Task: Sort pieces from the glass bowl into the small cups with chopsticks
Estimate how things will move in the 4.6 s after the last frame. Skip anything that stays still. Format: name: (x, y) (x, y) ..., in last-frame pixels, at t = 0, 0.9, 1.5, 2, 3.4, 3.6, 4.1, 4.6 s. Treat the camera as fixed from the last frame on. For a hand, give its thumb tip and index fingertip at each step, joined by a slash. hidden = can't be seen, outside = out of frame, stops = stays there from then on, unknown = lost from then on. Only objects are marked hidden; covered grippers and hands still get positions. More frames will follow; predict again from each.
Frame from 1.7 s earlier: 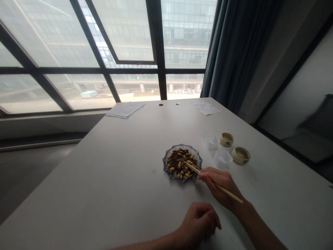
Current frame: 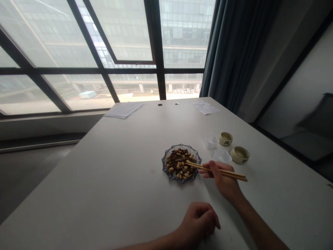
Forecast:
pair of wooden chopsticks: (214, 170) (210, 171) (228, 163) (226, 164) (272, 160) (244, 163) (217, 170) (213, 174)
right hand: (208, 162)/(203, 166) (202, 164)/(199, 167) (224, 151)/(218, 159) (221, 152)/(216, 159) (260, 146)/(255, 150) (236, 152)/(230, 157) (209, 162)/(206, 168) (206, 168)/(201, 175)

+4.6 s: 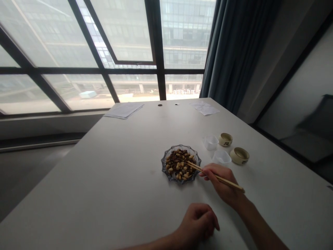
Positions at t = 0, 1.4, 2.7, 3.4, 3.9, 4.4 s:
pair of wooden chopsticks: (213, 175) (272, 163) (273, 161) (215, 172) (209, 173) (214, 172)
right hand: (206, 169)/(201, 176) (259, 149)/(257, 155) (261, 149)/(257, 152) (207, 165)/(202, 172) (202, 165)/(198, 172) (206, 164)/(202, 167)

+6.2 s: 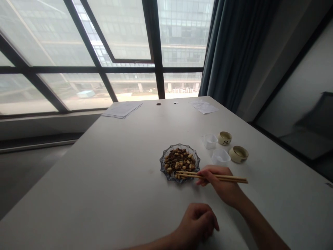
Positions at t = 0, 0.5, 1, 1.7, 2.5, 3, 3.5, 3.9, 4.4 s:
pair of wooden chopsticks: (210, 176) (201, 171) (202, 172) (201, 172) (205, 173) (202, 173) (205, 171) (203, 173) (200, 176)
left hand: (215, 213)/(214, 229) (213, 215)/(214, 230) (214, 214)/(214, 229) (215, 212)/(214, 229) (210, 212)/(209, 233) (208, 210)/(207, 232) stops
right hand: (201, 169)/(197, 176) (189, 163)/(188, 173) (191, 163)/(189, 171) (192, 163)/(190, 171) (197, 164)/(192, 172) (198, 163)/(191, 173) (202, 159)/(194, 171) (195, 165)/(190, 173) (191, 168)/(186, 176)

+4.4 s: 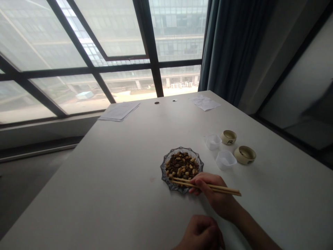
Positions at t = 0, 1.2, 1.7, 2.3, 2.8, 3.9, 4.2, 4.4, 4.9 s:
pair of wooden chopsticks: (205, 186) (307, 188) (297, 189) (225, 173) (215, 175) (214, 175) (214, 175) (214, 176) (209, 177)
right hand: (195, 179)/(189, 186) (309, 174)/(290, 173) (292, 175)/(276, 173) (214, 165)/(209, 166) (204, 166)/(201, 170) (205, 167)/(201, 170) (205, 167)/(202, 169) (204, 167)/(201, 170) (200, 169)/(196, 175)

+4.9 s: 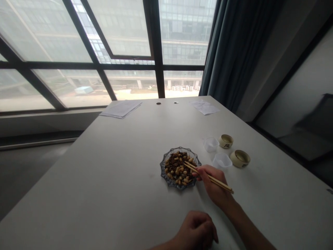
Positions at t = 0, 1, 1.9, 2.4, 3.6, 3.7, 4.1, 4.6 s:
pair of wooden chopsticks: (207, 176) (209, 173) (285, 185) (248, 176) (194, 171) (194, 170) (197, 170) (206, 170)
right hand: (198, 168)/(194, 173) (206, 165)/(200, 167) (286, 174)/(274, 175) (242, 164)/(232, 165) (186, 168)/(184, 170) (186, 168)/(184, 170) (190, 167)/(186, 169) (198, 167)/(194, 168)

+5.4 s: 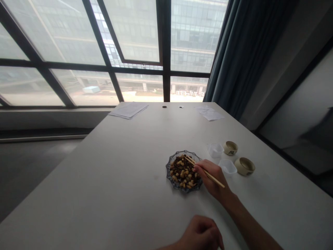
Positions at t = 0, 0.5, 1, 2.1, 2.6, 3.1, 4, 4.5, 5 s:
pair of wooden chopsticks: (203, 171) (203, 174) (213, 176) (287, 195) (228, 179) (215, 177) (213, 181) (202, 186) (202, 184)
right hand: (196, 166)/(193, 169) (196, 170)/(192, 172) (206, 172)/(202, 174) (275, 183)/(269, 185) (218, 170)/(213, 175) (207, 172)/(205, 175) (206, 175)/(202, 180) (193, 181)/(191, 187) (192, 180)/(191, 184)

